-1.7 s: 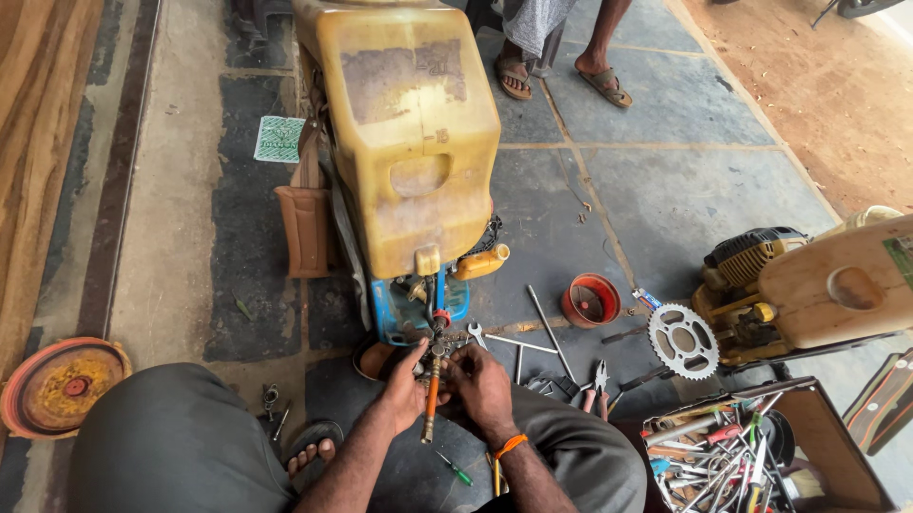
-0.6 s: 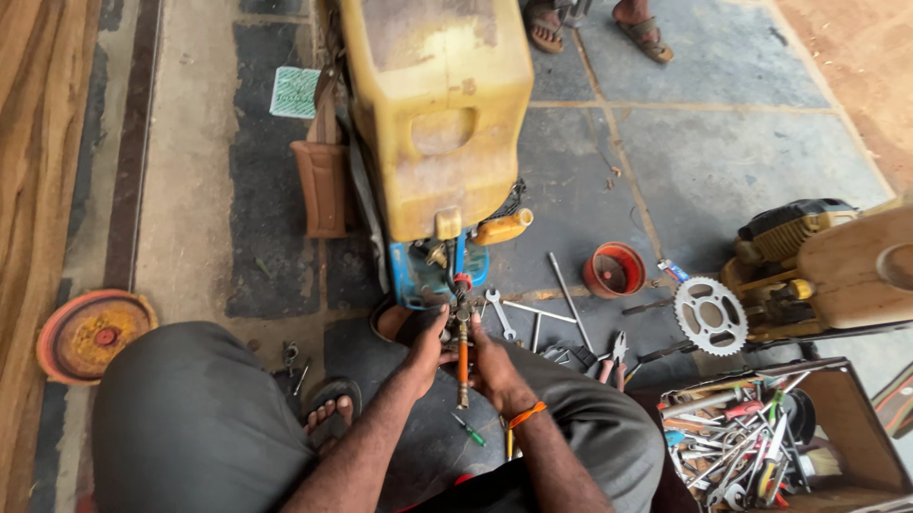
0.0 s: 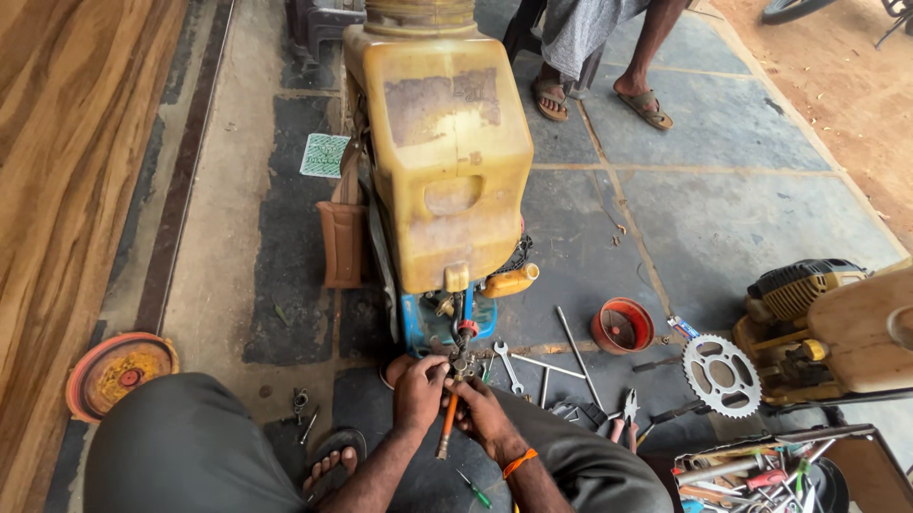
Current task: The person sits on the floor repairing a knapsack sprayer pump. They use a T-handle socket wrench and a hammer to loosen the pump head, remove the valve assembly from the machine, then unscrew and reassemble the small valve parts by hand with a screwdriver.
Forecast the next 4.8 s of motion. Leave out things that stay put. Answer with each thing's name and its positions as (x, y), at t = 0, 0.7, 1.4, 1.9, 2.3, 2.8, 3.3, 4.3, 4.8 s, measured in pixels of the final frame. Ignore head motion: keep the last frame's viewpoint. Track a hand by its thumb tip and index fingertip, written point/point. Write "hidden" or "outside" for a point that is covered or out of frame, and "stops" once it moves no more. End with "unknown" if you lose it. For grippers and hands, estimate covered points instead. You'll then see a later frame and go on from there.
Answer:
right hand: (452, 379)/(449, 385) (481, 363)/(454, 390) (484, 352)/(453, 389) (483, 357)/(451, 386) stops

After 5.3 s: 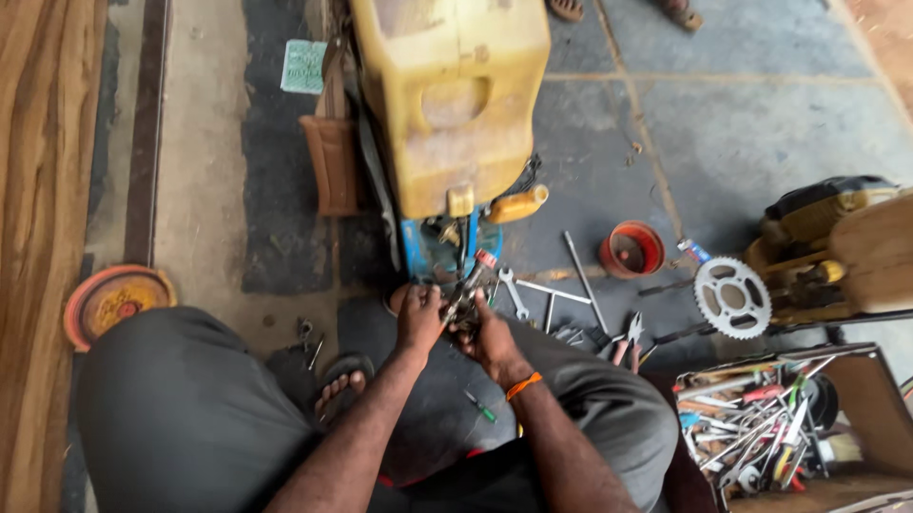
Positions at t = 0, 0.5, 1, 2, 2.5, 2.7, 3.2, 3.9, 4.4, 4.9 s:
metal pump head: (462, 316) (465, 324) (470, 318) (459, 342) (372, 230) (378, 236) (398, 242) (394, 281) (427, 324) (425, 331)
orange outlet pipe with red valve knob: (454, 305) (439, 293) (435, 284) (427, 273) stops
small dark screws: hidden hidden hidden hidden (454, 334) (446, 337) (431, 344) (417, 338) stops
left hand: (437, 284)/(438, 290) (412, 277)/(411, 283) (409, 273)/(409, 281) (459, 306)/(463, 314) (366, 184)/(388, 216) (370, 190)/(383, 217) (389, 206)/(403, 220) (394, 236)/(402, 255) (433, 297)/(437, 316) (436, 300)/(435, 320)
right hand: (482, 293)/(452, 317) (480, 306)/(458, 322) (486, 294)/(462, 306) (485, 293)/(448, 307) (461, 325)/(448, 328) (436, 347)/(430, 350) (436, 358)/(431, 343) (468, 291)/(475, 284) (405, 343)/(438, 323) (405, 350)/(424, 332)

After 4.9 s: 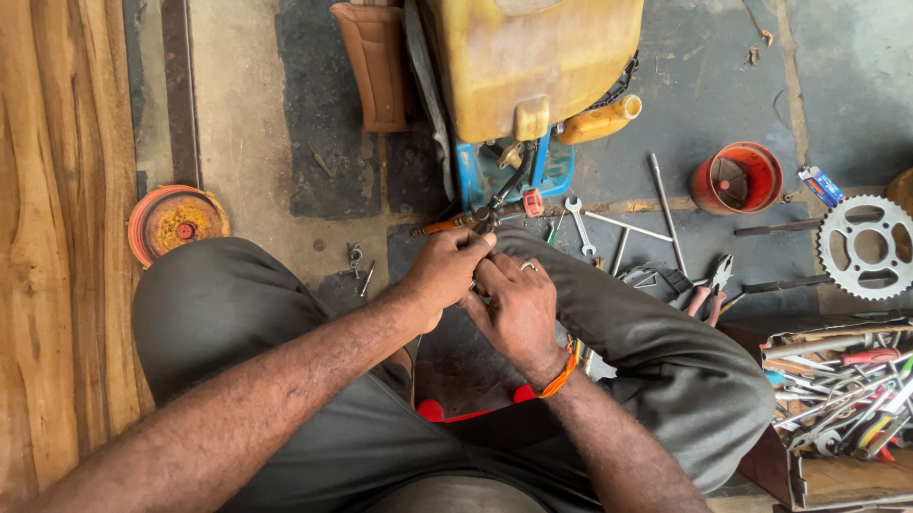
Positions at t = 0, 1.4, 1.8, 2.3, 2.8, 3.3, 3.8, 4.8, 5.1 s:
metal pump head: (478, 274) (464, 261) (464, 262) (468, 237) (467, 218) (407, 219) (369, 219) (442, 239) (440, 240)
small green screwdriver: (534, 347) (534, 347) (534, 347) (534, 347) (507, 317) (478, 285) (448, 252) (489, 255) (489, 260)
small round metal valve: hidden (506, 258) (517, 254) (490, 278) (468, 297) stops
left hand: (491, 240)/(489, 262) (442, 165)/(495, 233) (442, 164)/(497, 230) (472, 198)/(477, 212) (452, 194)/(475, 213) (398, 188)/(432, 204) (375, 187)/(391, 187) (443, 215)/(448, 222) (456, 224)/(456, 224)
right hand: (455, 296)/(477, 278) (517, 270)/(500, 249) (533, 262)/(506, 250) (478, 291)/(483, 280) (521, 318)/(523, 317) (489, 328)/(498, 325) (450, 271)/(449, 256) (477, 259)/(478, 246) (477, 267)/(482, 250)

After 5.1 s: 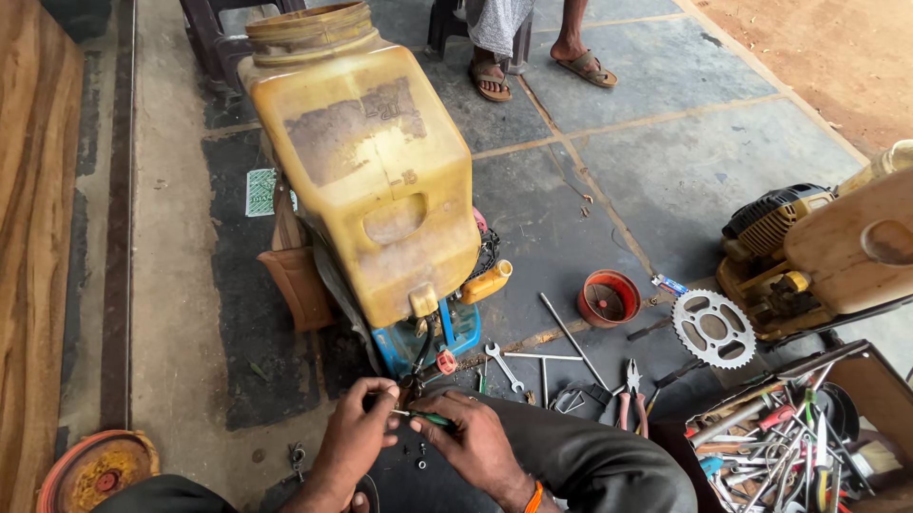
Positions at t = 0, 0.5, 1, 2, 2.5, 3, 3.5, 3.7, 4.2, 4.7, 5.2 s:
metal pump head: (382, 410) (394, 408) (397, 410) (396, 408) (392, 401) (404, 394) (401, 400) (395, 396) (413, 422) (423, 438) (423, 424)
small green screwdriver: (425, 418) (417, 425) (406, 426) (407, 427) (403, 425) (399, 423) (389, 422) (421, 415) (449, 384) (438, 399) (436, 389)
small round metal valve: hidden hidden hidden hidden hidden hidden hidden hidden (415, 389) (431, 405) (424, 425)
left hand: (393, 391)/(394, 391) (400, 389)/(401, 387) (396, 395)/(398, 391) (389, 386)/(397, 385) (379, 377)/(391, 372) (389, 369)/(407, 372) (385, 369)/(406, 377) (384, 371)/(402, 372) (407, 378)/(429, 399) (422, 392)/(443, 392) (422, 396)/(436, 406)
right hand: (415, 428)/(417, 410) (408, 430)/(415, 408) (402, 433)/(413, 413) (399, 432)/(410, 414) (398, 420)/(402, 400) (409, 421)/(421, 407) (405, 425)/(412, 403) (437, 414)/(434, 399) (450, 397)/(447, 383) (434, 422)/(426, 397) (453, 390)/(443, 394)

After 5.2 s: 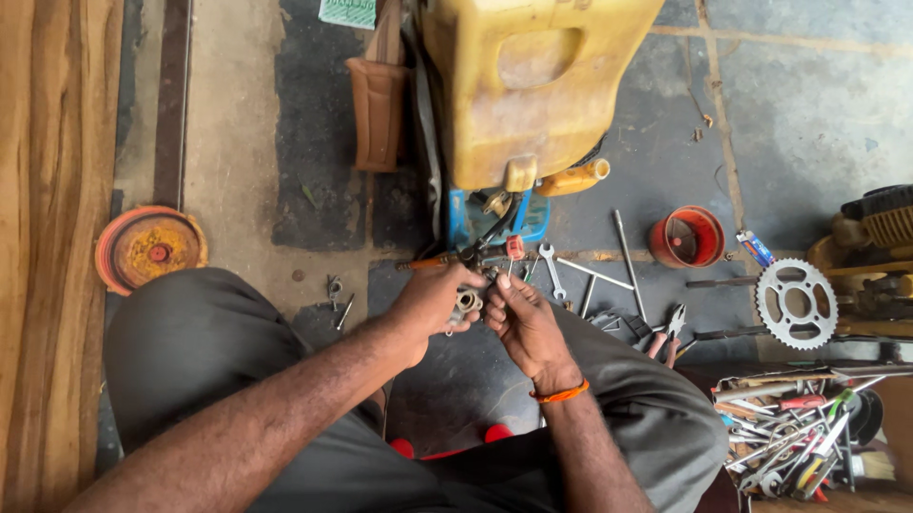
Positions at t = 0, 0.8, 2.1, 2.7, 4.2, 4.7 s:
metal pump head: (465, 302) (442, 252) (443, 281) (444, 275) (442, 270) (439, 263)
small green screwdriver: (508, 275) (457, 318) (474, 288) (479, 282) (461, 312) (480, 302)
small round metal valve: (459, 303) (437, 320) stops
left hand: (473, 276)/(482, 290) (427, 216)/(452, 236) (443, 238)/(443, 254) (445, 237)/(444, 252) (434, 230)/(443, 257) (428, 225)/(444, 251)
right hand: (503, 280)/(491, 280) (444, 325)/(454, 318) (459, 298)/(447, 273) (464, 296)/(457, 278) (473, 291)/(445, 293) (503, 274)/(450, 282)

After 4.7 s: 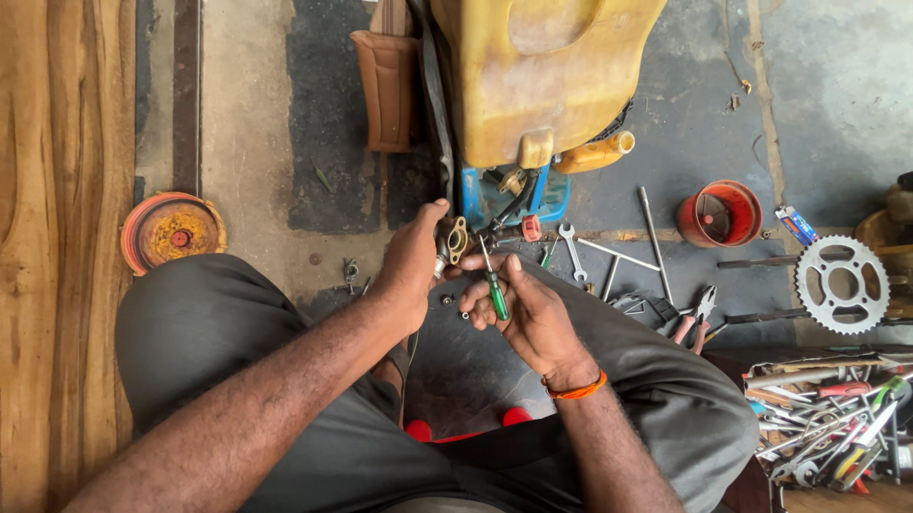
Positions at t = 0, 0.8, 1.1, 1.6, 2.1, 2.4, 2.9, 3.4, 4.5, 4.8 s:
metal pump head: (452, 245) (460, 254) (466, 259) (465, 254) (465, 258) (461, 254) (469, 258) (473, 257) (463, 261) (444, 249)
small green screwdriver: (494, 285) (483, 270) (481, 271) (481, 270) (478, 273) (478, 270) (482, 269) stops
left hand: (440, 206)/(458, 232) (452, 215)/(461, 238) (460, 223)/(467, 249) (453, 219)/(466, 240) (456, 226)/(468, 245) (450, 222)/(463, 246) (463, 229)/(470, 243) (465, 231)/(472, 247) (454, 234)/(463, 250) (428, 229)/(439, 237)
right hand: (518, 256)/(463, 265) (484, 276)/(484, 274) (479, 278)/(481, 275) (477, 279)/(487, 263) (476, 280)/(492, 260) (475, 281)/(490, 258) (479, 278)/(485, 262) (480, 281)/(484, 258) (470, 285)/(483, 256) (469, 271)/(485, 236)

